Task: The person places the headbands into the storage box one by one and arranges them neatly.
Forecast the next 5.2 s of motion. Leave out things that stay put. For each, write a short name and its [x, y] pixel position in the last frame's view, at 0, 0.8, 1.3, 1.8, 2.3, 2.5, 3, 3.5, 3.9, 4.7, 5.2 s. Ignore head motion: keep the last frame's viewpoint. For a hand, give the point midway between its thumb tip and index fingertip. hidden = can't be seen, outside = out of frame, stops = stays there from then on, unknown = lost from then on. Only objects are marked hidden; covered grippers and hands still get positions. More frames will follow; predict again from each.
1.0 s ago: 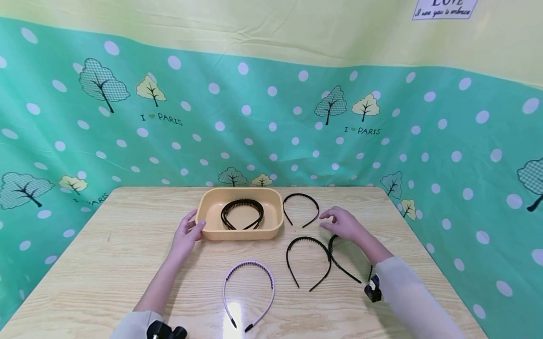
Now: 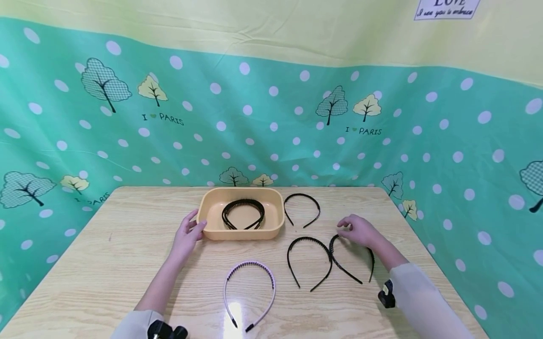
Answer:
black toothed headband: [352, 256] [352, 256] [352, 256] [351, 254] [351, 253] [351, 251] [350, 247] [347, 243] [344, 240] [338, 235] [330, 229]
right hand: [336, 231] [340, 237] [341, 237] [341, 235] [342, 234] [342, 232] [343, 227] [343, 223] [342, 221] [338, 217] [332, 211]

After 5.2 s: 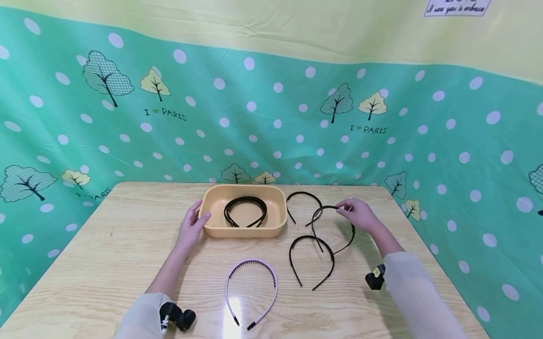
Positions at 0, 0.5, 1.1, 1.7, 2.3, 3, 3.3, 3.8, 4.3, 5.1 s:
black toothed headband: [333, 229] [325, 224] [317, 218] [309, 214] [304, 211] [294, 208] [290, 206] [284, 203] [281, 200] [273, 198]
right hand: [335, 210] [328, 206] [321, 201] [314, 197] [309, 195] [299, 191] [295, 190] [290, 186] [287, 183] [281, 182]

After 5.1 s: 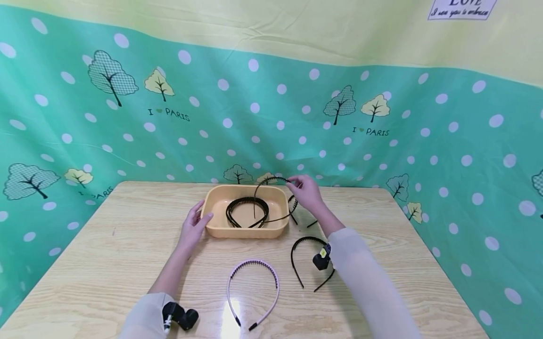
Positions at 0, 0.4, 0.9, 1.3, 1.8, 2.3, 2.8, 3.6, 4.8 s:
black toothed headband: [276, 199] [270, 198] [264, 199] [260, 201] [256, 203] [253, 206] [251, 208] stops
right hand: [284, 183] [279, 182] [272, 182] [266, 183] [261, 184] [256, 186] [254, 191] [257, 194] [258, 197]

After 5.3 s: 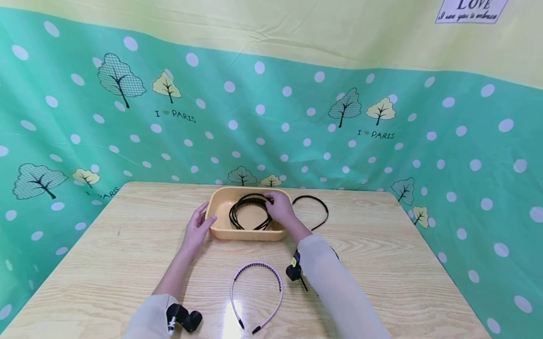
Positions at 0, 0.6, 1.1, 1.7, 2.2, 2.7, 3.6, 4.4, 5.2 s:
right hand: [262, 198] [261, 197] [267, 192] [278, 186] [292, 186] [302, 188] [318, 194] [327, 205] [326, 213]

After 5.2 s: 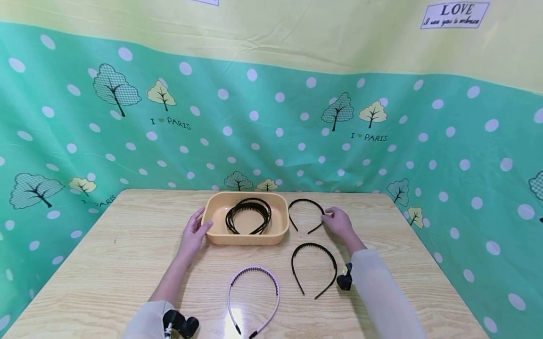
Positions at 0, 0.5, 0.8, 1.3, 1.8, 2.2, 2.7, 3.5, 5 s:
thin black headband: [306, 215] [306, 215] [306, 215] [307, 217] [308, 217] [310, 217] [311, 212] [309, 205] [296, 202]
right hand: [322, 215] [321, 216] [321, 217] [323, 218] [324, 217] [327, 215] [328, 212] [326, 205] [312, 202]

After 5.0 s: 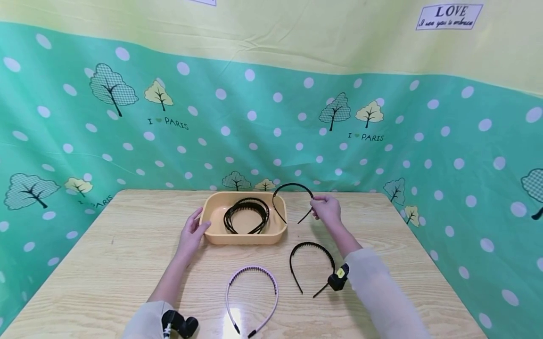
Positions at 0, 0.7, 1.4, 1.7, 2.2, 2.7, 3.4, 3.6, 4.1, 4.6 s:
thin black headband: [294, 202] [283, 204] [270, 205] [264, 205] [256, 206] [252, 208] [248, 210] stops
right hand: [310, 201] [300, 203] [287, 203] [281, 204] [272, 205] [267, 206] [264, 208] stops

